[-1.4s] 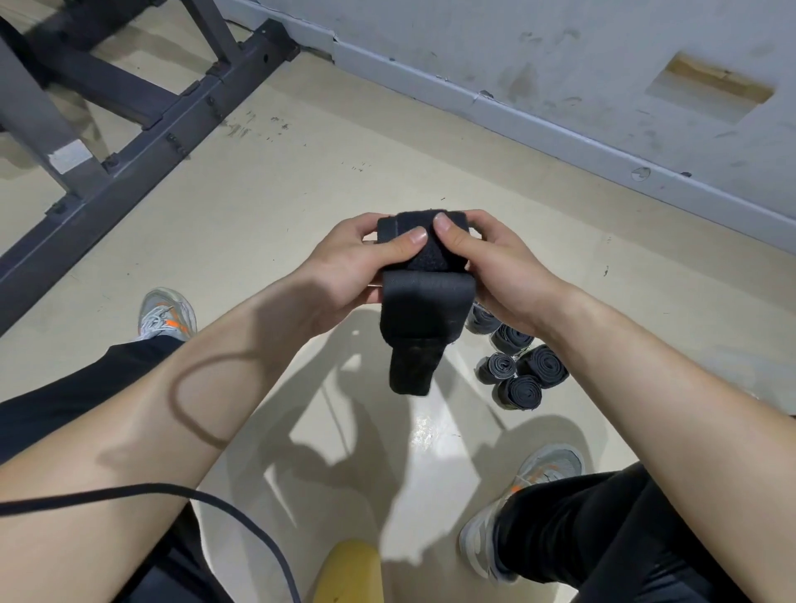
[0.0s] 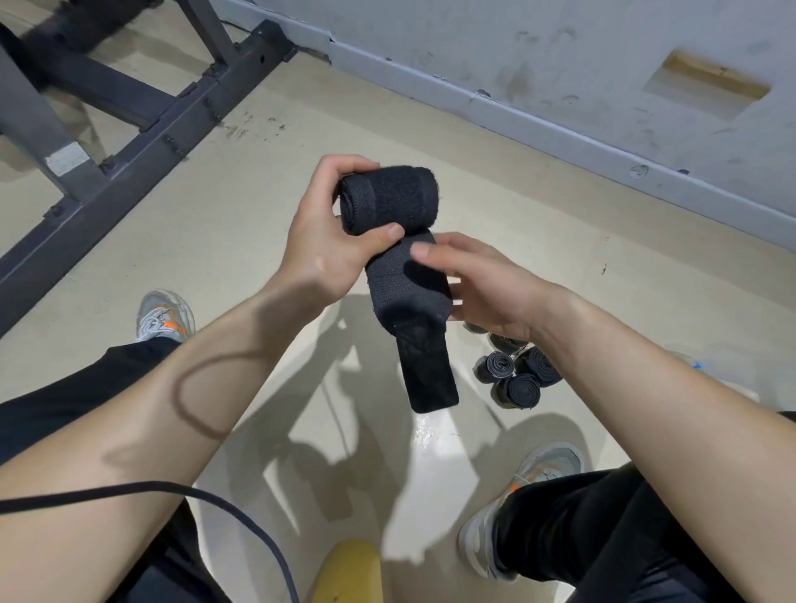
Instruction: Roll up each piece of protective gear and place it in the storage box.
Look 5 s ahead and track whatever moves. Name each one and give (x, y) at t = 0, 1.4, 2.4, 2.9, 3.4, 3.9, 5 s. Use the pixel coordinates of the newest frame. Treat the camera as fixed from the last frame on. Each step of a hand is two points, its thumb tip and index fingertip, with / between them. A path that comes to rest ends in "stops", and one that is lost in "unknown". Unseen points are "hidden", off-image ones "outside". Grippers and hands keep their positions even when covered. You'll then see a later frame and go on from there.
black rolled wrap with velcro strap: (392, 224) (417, 254) (380, 244) (431, 272) (430, 273) (442, 287) (402, 263)
left hand: (396, 230)/(374, 175) (407, 224)/(419, 238) (380, 231)/(371, 234) (427, 265)/(438, 240) (435, 266)/(436, 249) (446, 283)/(440, 256) (401, 238)/(397, 239)
right hand: (406, 254)/(406, 250) (419, 239)/(421, 211) (424, 256)/(410, 258) (441, 230)/(430, 227) (438, 234)/(443, 237) (440, 251)/(447, 247) (420, 264)/(423, 263)

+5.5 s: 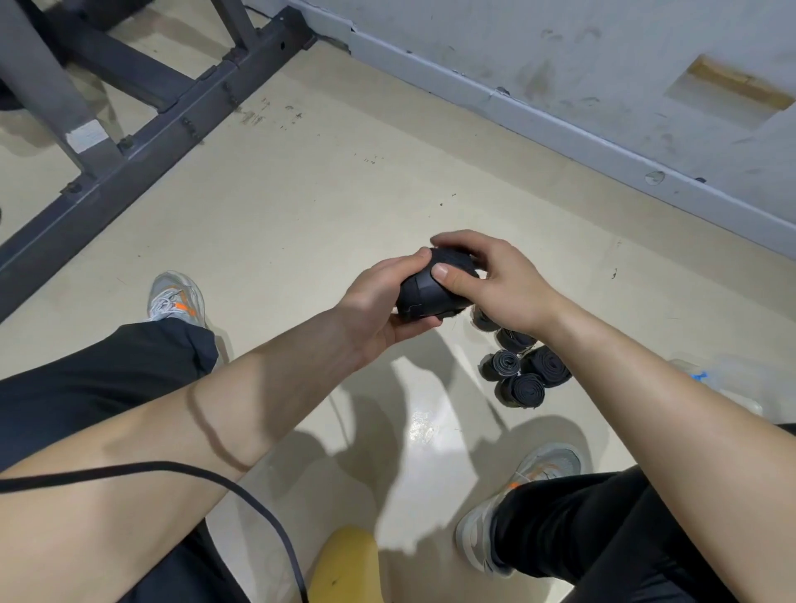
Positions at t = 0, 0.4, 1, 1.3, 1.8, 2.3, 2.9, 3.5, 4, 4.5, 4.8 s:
black rolled wrap with velcro strap: (435, 286) (443, 280) (559, 321) (544, 354) (489, 346) (544, 317) (749, 373) (691, 363) (644, 370) (643, 363) (643, 363)
small black rolled wrap: (500, 364) (500, 364) (500, 364) (500, 364) (495, 361) (559, 353) (770, 421) (660, 388) (619, 394) (633, 397) (633, 397)
left hand: (432, 254)/(437, 268) (450, 233)/(456, 261) (568, 281)/(529, 293) (551, 372)/(525, 329) (488, 364)/(475, 335) (546, 337)/(527, 303) (715, 382)/(739, 344) (680, 364)/(697, 350) (620, 352)/(636, 353) (548, 354)/(566, 344) (554, 372)/(589, 366)
right hand: (432, 271)/(427, 244) (443, 247)/(441, 251) (582, 288)/(553, 319) (612, 400)/(596, 393) (493, 375)/(509, 366) (552, 358)/(577, 348) (774, 423)/(791, 426) (663, 388)/(676, 390) (642, 391)/(635, 394) (580, 391)/(578, 387) (502, 386)/(541, 398)

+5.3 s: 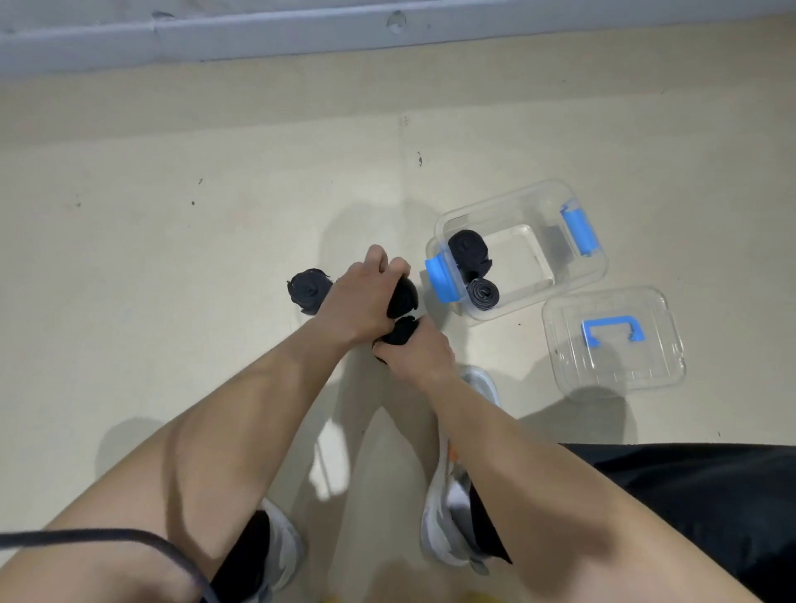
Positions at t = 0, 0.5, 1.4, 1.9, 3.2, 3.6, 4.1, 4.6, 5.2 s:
large black rolled wrap: (399, 295) (530, 194) (520, 238) (516, 237) (516, 237) (516, 237) hidden hidden hidden
black rolled wrap: (397, 333) (544, 247) (517, 270) hidden (517, 277) stops
black rolled wrap: (310, 290) (310, 290) (310, 290) (310, 290) (351, 239) (543, 199) (583, 198) (589, 207) (592, 208)
black rolled wrap: (351, 291) (351, 291) (351, 291) (351, 291) (403, 247) (603, 236) (567, 246) (572, 243) (583, 239)
left hand: (388, 319)/(399, 275) (518, 231)/(527, 155) (528, 246)/(517, 214) (447, 246)/(449, 234) (349, 263)/(346, 214) (509, 229)/(515, 172) (549, 226)/(547, 182) (545, 234)/(554, 201) (529, 234)/(554, 212)
right hand: (378, 340)/(406, 334) (526, 255)/(557, 250) (515, 279)/(514, 282) (503, 268)/(508, 261) (389, 260)/(411, 229) (560, 245)/(597, 225) (531, 262)/(565, 247) (529, 258)/(561, 252) (542, 259)/(562, 266)

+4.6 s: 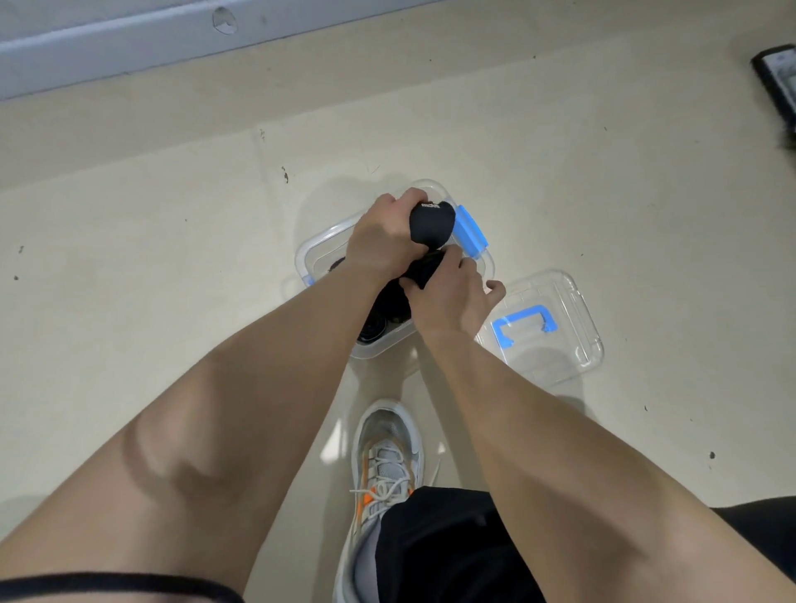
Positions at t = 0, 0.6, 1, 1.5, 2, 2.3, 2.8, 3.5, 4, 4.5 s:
large black rolled wrap: hidden hidden hidden (393, 238) (374, 249) (350, 247) (240, 298) stops
black rolled wrap: (430, 224) (429, 228) (430, 227) (410, 217) (380, 229) (378, 231) (296, 299) stops
black rolled wrap: (427, 266) (427, 265) (425, 263) (389, 292) stops
clear storage box with blue latches: (394, 267) (394, 267) (394, 267) (394, 267) (394, 267) (394, 267) (342, 273) (263, 271) stops
clear lid with blue handle: (535, 331) (535, 331) (535, 331) (535, 331) (535, 331) (535, 331) (535, 331) (535, 331) (517, 332) (432, 137)
left hand: (419, 245)/(424, 205) (405, 248)/(427, 218) (414, 249)/(428, 213) (385, 254)/(404, 227) (381, 261)/(400, 248) (368, 276)/(386, 257) (272, 308)/(248, 291) (411, 351)/(418, 339) (407, 347)/(413, 344) (315, 263)/(321, 274)
right hand: (410, 275)/(444, 260) (423, 274)/(448, 276) (431, 268)/(450, 280) (439, 250)/(429, 212) (430, 232)/(425, 224) (436, 253)/(431, 241) (404, 301)/(442, 266) (456, 345)/(456, 335) (461, 351)/(462, 336) (484, 174)/(494, 158)

